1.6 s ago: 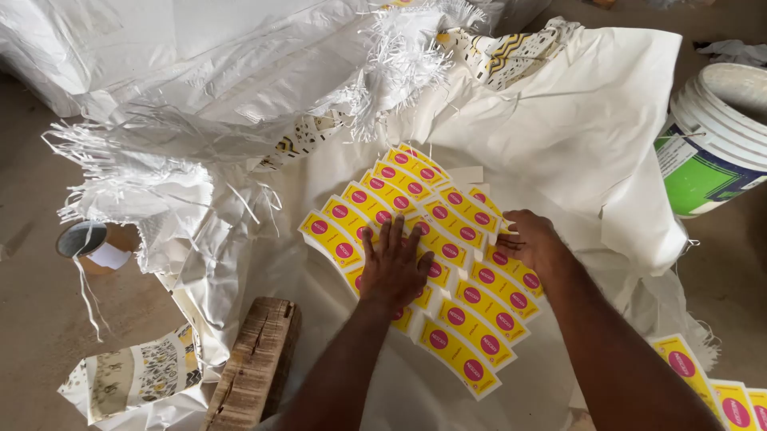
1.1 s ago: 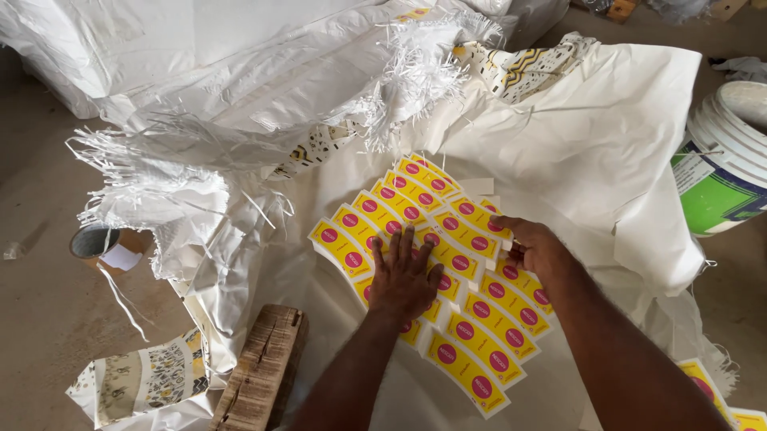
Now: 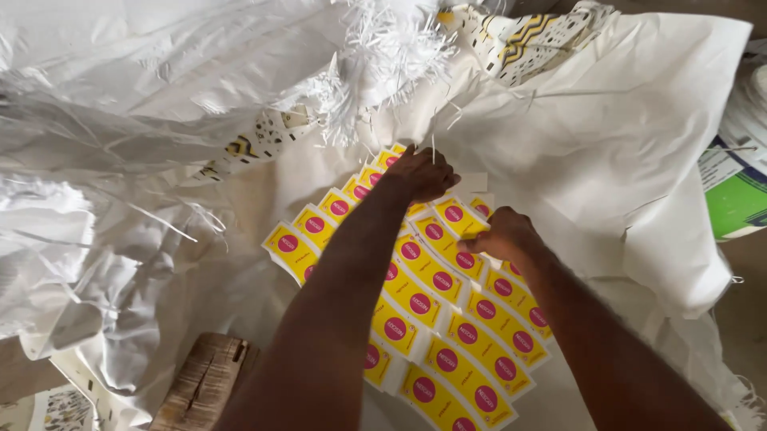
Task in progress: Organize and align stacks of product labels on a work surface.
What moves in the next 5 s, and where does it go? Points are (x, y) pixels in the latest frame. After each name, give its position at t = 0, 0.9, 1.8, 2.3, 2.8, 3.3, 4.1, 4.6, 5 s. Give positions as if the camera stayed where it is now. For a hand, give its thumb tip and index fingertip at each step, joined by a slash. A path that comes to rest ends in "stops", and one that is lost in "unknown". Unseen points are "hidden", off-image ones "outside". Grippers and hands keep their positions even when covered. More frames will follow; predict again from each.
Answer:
stack of yellow and pink labels: (455, 236) (454, 226) (448, 237) (443, 246) (461, 250) (449, 246) (435, 246) (439, 240) (443, 239)
stack of yellow and pink labels: (417, 278) (410, 272) (405, 284) (395, 289) (412, 297) (399, 286) (389, 287) (391, 281) (390, 278)
stack of yellow and pink labels: (379, 332) (377, 329) (369, 339) (349, 341) (388, 352) (376, 345) (359, 350) (383, 340) (381, 336)
left hand: (456, 180)/(445, 178) (438, 180)/(435, 179) (433, 179)/(429, 183) (444, 166)/(425, 175) (449, 186)/(441, 188) (448, 183)/(437, 190) (447, 179)/(443, 177) (454, 183)/(448, 188) (451, 176)/(443, 182)
right hand: (462, 251)/(489, 234) (427, 224)/(451, 217) (432, 244)/(462, 229) (420, 248)/(445, 235) (434, 251)/(464, 241) (431, 244)/(459, 239) (431, 243)/(449, 234) (425, 237)/(442, 242) (425, 236)/(441, 235)

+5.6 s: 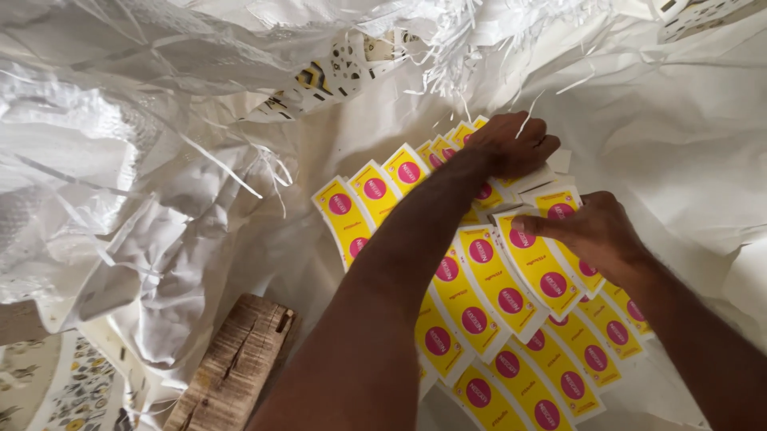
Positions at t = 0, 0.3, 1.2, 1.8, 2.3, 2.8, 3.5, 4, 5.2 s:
stack of yellow and pink labels: (549, 249) (551, 246) (553, 252) (551, 251) (546, 234) (540, 256) (529, 255) (534, 249) (490, 313)
stack of yellow and pink labels: (478, 284) (478, 286) (478, 290) (486, 277) (480, 268) (471, 273) (458, 295) stops
stack of yellow and pink labels: (427, 339) (413, 337) (410, 342) (439, 328) (426, 319) (427, 322) (388, 319) stops
left hand: (549, 146)/(552, 145) (536, 148)/(540, 142) (547, 138)/(536, 142) (554, 169)/(538, 170) (540, 182)/(531, 174) (546, 161)/(529, 158) (476, 219)/(471, 176) (472, 217)/(467, 176) (464, 312)/(459, 250)
right hand: (523, 230)/(540, 228) (522, 228)/(543, 222) (525, 234)/(541, 219) (512, 225)/(517, 233) (499, 222)/(520, 228) (510, 237)/(534, 229) (498, 241)/(533, 217) (511, 235)/(532, 219) (477, 305)/(498, 282)

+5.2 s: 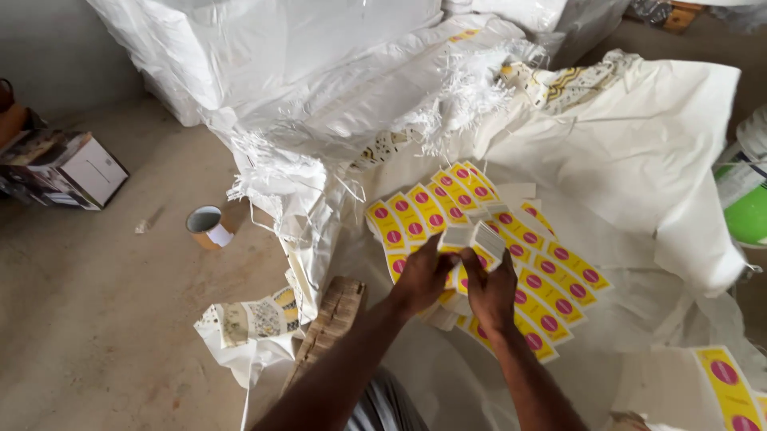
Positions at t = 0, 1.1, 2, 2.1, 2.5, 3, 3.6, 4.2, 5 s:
stack of yellow and pink labels: (471, 257) (635, 426) outside outside outside (585, 393) (575, 377) outside outside
left hand: (456, 257)/(450, 228) (479, 280)/(473, 311) (517, 342)/(557, 349) (536, 348)/(574, 362) outside/(621, 430) (557, 340)/(556, 342) (531, 319)/(539, 320) outside outside
right hand: (462, 252)/(473, 242) (654, 338)/(614, 350) (553, 369)/(541, 357) (574, 379)/(553, 365) (654, 426)/(623, 403) outside outside outside outside

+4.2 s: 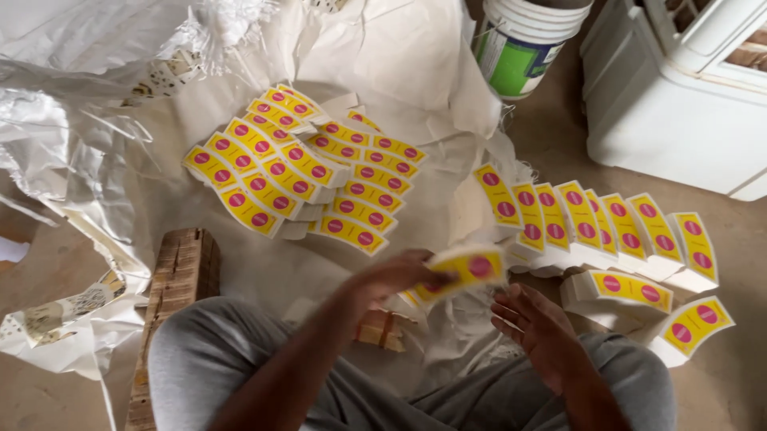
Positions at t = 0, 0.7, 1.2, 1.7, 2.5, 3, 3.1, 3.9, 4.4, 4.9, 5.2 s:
stack of yellow and pink labels: (455, 273) (538, 288) (517, 289) (528, 292) hidden hidden hidden hidden hidden hidden hidden
stack of yellow and pink labels: (298, 169) (298, 169) (298, 169) (298, 169) (299, 170) (309, 170) (310, 170) (328, 181) (302, 168) (295, 166) (300, 174)
stack of yellow and pink labels: (258, 201) (258, 201) (258, 201) (258, 201) (277, 204) (292, 207) (293, 207) (309, 223) (289, 214) (274, 213) (275, 218)
left hand: (449, 274)/(437, 266) (526, 283)/(502, 283) (521, 295)/(485, 283) (281, 197)/(251, 218) (281, 214)/(277, 226) (287, 217)/(282, 225) (288, 216)/(284, 223) (265, 131)/(244, 105) (283, 144)/(270, 123) (281, 141)/(268, 120) (282, 141)/(268, 118)
right hand: (518, 295)/(509, 288) (552, 280)/(550, 285) unknown

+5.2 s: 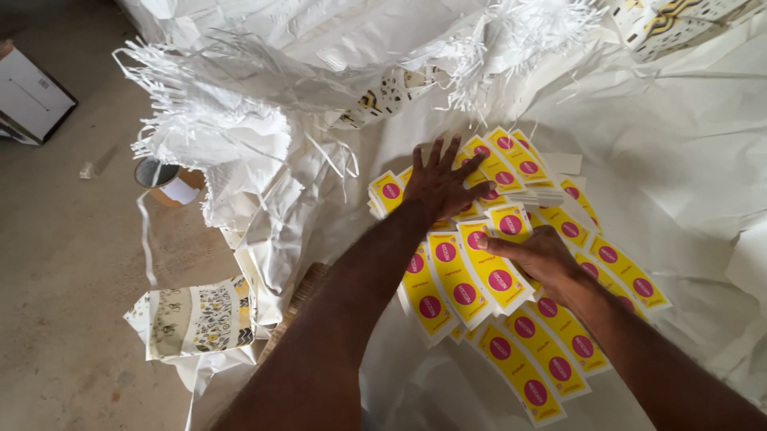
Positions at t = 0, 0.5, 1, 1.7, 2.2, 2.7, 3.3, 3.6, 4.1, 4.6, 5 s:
stack of yellow and pink labels: (503, 255) (499, 259) (484, 234) (476, 267) (474, 292) (484, 288) (497, 277) (502, 283) (504, 296) (500, 286) (492, 287)
stack of yellow and pink labels: (437, 279) (438, 282) (423, 266) (410, 279) (401, 287) (408, 288) (435, 290) (434, 293) (430, 293) stops
left hand: (490, 191)/(482, 151) (484, 185)/(475, 147) (487, 187)/(483, 152) (492, 192)/(478, 151) (456, 164)/(441, 129) (432, 221)/(402, 187) (440, 219)/(429, 189) (444, 217)/(433, 187) (445, 218)/(433, 187) (455, 222)/(437, 191) (454, 224)/(442, 190)
right hand: (485, 243)/(488, 248) (471, 244)/(497, 234) (459, 229)/(473, 237) (465, 248)/(484, 268) (461, 268)/(469, 262) (467, 271)/(479, 271) (467, 261)/(502, 250) (475, 265)/(510, 269) (487, 270)/(490, 261) (480, 268)/(510, 261) (462, 261)/(502, 252)

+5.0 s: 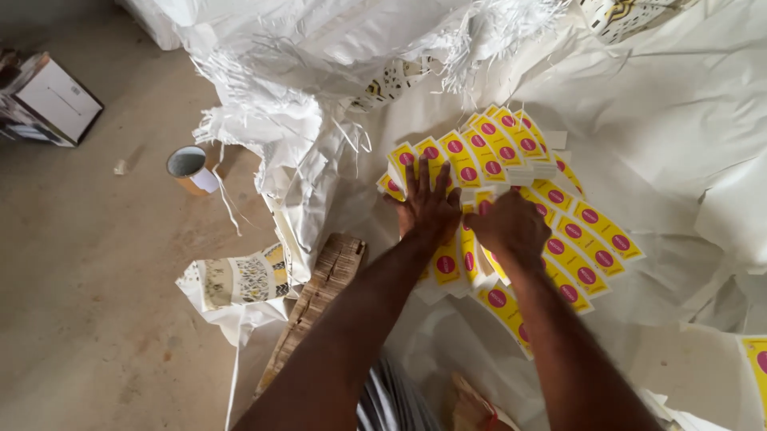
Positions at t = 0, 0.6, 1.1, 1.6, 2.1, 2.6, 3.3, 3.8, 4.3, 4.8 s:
stack of yellow and pink labels: (489, 239) (597, 314) (605, 332) (690, 388) (594, 361) (677, 405) outside outside outside outside
left hand: (455, 192)/(442, 164) (506, 200)/(473, 161) (603, 301)/(568, 309) (592, 287)/(574, 316) (611, 308)/(628, 324) outside/(644, 378) outside outside (627, 373)/(628, 375) (429, 239)/(423, 250)
right hand: (463, 222)/(498, 212) (618, 278)/(618, 257) (630, 302)/(628, 328) (758, 352)/(713, 360) (621, 321)/(635, 317) outside/(733, 383) outside outside outside (493, 258)/(499, 265)

